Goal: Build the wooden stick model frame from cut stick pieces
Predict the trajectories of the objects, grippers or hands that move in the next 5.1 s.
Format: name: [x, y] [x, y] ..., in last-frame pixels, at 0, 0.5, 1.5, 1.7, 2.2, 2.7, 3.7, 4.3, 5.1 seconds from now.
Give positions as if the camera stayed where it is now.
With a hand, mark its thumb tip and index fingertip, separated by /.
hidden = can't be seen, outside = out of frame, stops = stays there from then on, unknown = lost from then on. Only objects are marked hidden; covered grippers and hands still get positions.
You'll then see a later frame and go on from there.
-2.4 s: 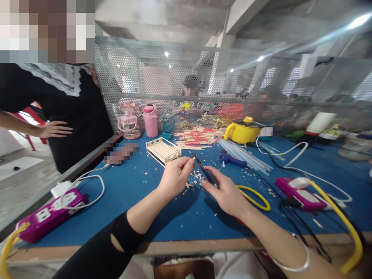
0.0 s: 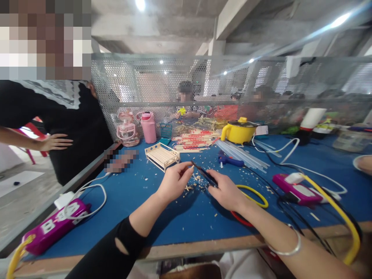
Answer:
left hand: [193, 169]/[195, 170] [193, 169]/[193, 180] [191, 169]/[190, 180] [191, 170]/[190, 180] [192, 165]/[194, 173] [192, 164]/[194, 173] [191, 166]/[193, 170] [194, 172]/[193, 184] [195, 172]/[195, 184]
right hand: [211, 185]/[201, 178] [209, 188]/[202, 179] [210, 187]/[205, 182] [210, 187]/[207, 182] [209, 188]/[202, 184] [207, 196]/[190, 177] [207, 190]/[201, 183] [214, 196]/[203, 171] [212, 194]/[202, 180]

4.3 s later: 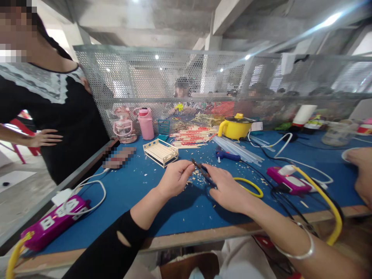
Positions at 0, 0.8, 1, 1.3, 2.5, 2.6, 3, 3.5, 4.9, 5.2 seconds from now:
small dark cutting pliers: [204, 172] [205, 172] [204, 171] [204, 172] [205, 152] stops
scissors with red and yellow handles: [239, 185] [239, 185] [239, 185] [239, 185] [239, 185] [231, 182] [243, 190] [208, 169] [204, 179] [208, 180]
left hand: [194, 165]/[193, 176] [195, 165]/[195, 177] [194, 165]/[193, 165] [190, 161]/[193, 161] [187, 158]/[188, 170] [189, 159]/[189, 171] [190, 158]/[193, 167] [191, 159]/[194, 162] [188, 163]/[190, 167] [194, 167]/[195, 170]
right hand: [213, 188]/[202, 165] [211, 186]/[202, 173] [210, 186]/[201, 179] [209, 190]/[198, 179] [237, 194]/[236, 180] [240, 197]/[237, 181] [257, 203]/[244, 188] [201, 184]/[200, 177] [203, 188]/[205, 186] [203, 184]/[204, 187]

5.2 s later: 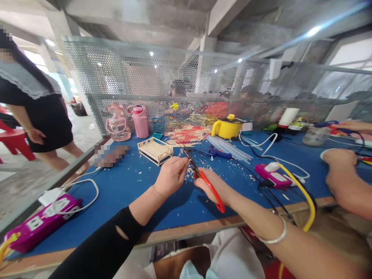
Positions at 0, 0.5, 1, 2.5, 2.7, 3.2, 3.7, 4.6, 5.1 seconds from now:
wooden stick model frame: [155, 150] [155, 150] [155, 150] [155, 150] [155, 150] [157, 149] [167, 160] [168, 156] [170, 157]
scissors with red and yellow handles: [202, 175] [211, 173] [227, 184] [225, 179] stops
short cut wooden stick piece: [189, 160] [183, 157] [181, 157] [181, 158] [180, 159] [190, 155] [193, 158] [189, 166] [179, 160]
left hand: [188, 164]/[190, 167] [183, 158]/[184, 160] [181, 157]/[182, 162] [181, 155]/[184, 166] [181, 155]/[181, 167] [166, 160]/[160, 152] [153, 166]/[153, 164] [158, 165]/[160, 148] [162, 165]/[165, 153]
right hand: [197, 181]/[198, 183] [206, 178]/[210, 180] [232, 187]/[232, 180] [195, 152]/[190, 148] [180, 161]/[176, 161] [192, 152]/[192, 155] [193, 157]/[193, 158] [191, 168]/[193, 171] [179, 166]/[182, 164]

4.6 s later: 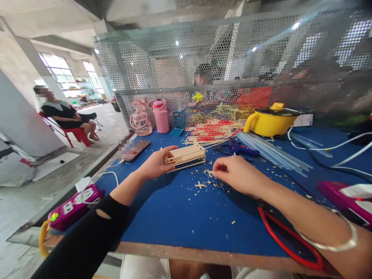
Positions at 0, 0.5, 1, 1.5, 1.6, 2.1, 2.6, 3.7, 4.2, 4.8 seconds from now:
wooden stick model frame: [185, 157] [188, 158] [190, 158] [191, 156] [190, 156] [192, 156] [192, 156] [193, 155] [193, 157] [193, 158]
scissors with red and yellow handles: [263, 208] [263, 208] [263, 208] [263, 208] [263, 208] [263, 208] [263, 208] [263, 208] [263, 208] [266, 200]
short cut wooden stick piece: [210, 172] [197, 165] [189, 161] hidden hidden hidden hidden hidden hidden hidden
left hand: [174, 166]/[177, 147] [178, 168]/[182, 153] [179, 168]/[182, 152] [182, 164]/[188, 148] [183, 159]/[189, 146] [188, 165]/[194, 150] [187, 164]/[193, 149] [189, 160]/[193, 148] stops
right hand: [213, 175]/[215, 179] [198, 172]/[201, 170] [188, 160]/[187, 160] [188, 163]/[187, 164] [188, 163]/[186, 164] [190, 163]/[186, 162] [190, 163]/[188, 162] [196, 159]/[193, 159] [192, 182]/[196, 174] [255, 209]/[249, 186]

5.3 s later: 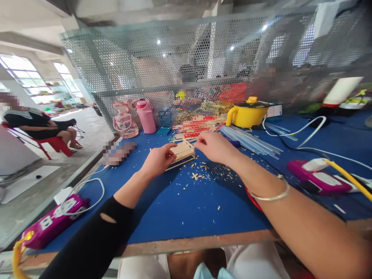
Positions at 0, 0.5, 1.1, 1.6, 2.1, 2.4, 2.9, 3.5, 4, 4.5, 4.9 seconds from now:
wooden stick model frame: [180, 153] [179, 152] [178, 152] [176, 154] [177, 153] [177, 152] [178, 152] [172, 156] [176, 153] stops
left hand: [175, 156]/[177, 147] [175, 156]/[178, 146] [174, 154]/[178, 145] [163, 153]/[172, 139] [165, 157]/[175, 143] [172, 159]/[175, 142] [175, 156]/[177, 152] [138, 133]/[142, 142] [166, 155]/[174, 142] [165, 153]/[170, 138] [162, 149]/[166, 137]
right hand: [196, 143]/[199, 149] [193, 160]/[189, 163] [178, 157]/[175, 158] [177, 159]/[175, 159] stops

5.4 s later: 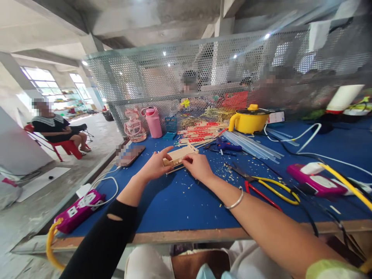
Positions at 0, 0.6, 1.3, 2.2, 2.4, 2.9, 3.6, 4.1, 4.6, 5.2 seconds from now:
wooden stick model frame: [181, 157] [178, 157] [180, 157] [172, 152] [175, 150] [176, 145] [177, 153] [177, 154] stops
left hand: [173, 168]/[174, 147] [173, 166]/[175, 148] [175, 167]/[176, 147] [167, 162]/[162, 156] [163, 156]/[162, 149] [164, 152]/[163, 144] [167, 158]/[165, 152] [167, 161]/[165, 155] [168, 154]/[169, 156] [191, 171]/[190, 176]
right hand: [184, 160]/[181, 162] [181, 161]/[178, 163] [189, 153]/[186, 153] [195, 142]/[195, 143] [188, 184]/[193, 181] [191, 173]/[191, 172] [203, 163]/[203, 167] [188, 161]/[185, 163] [186, 157]/[188, 161] [192, 161]/[191, 161]

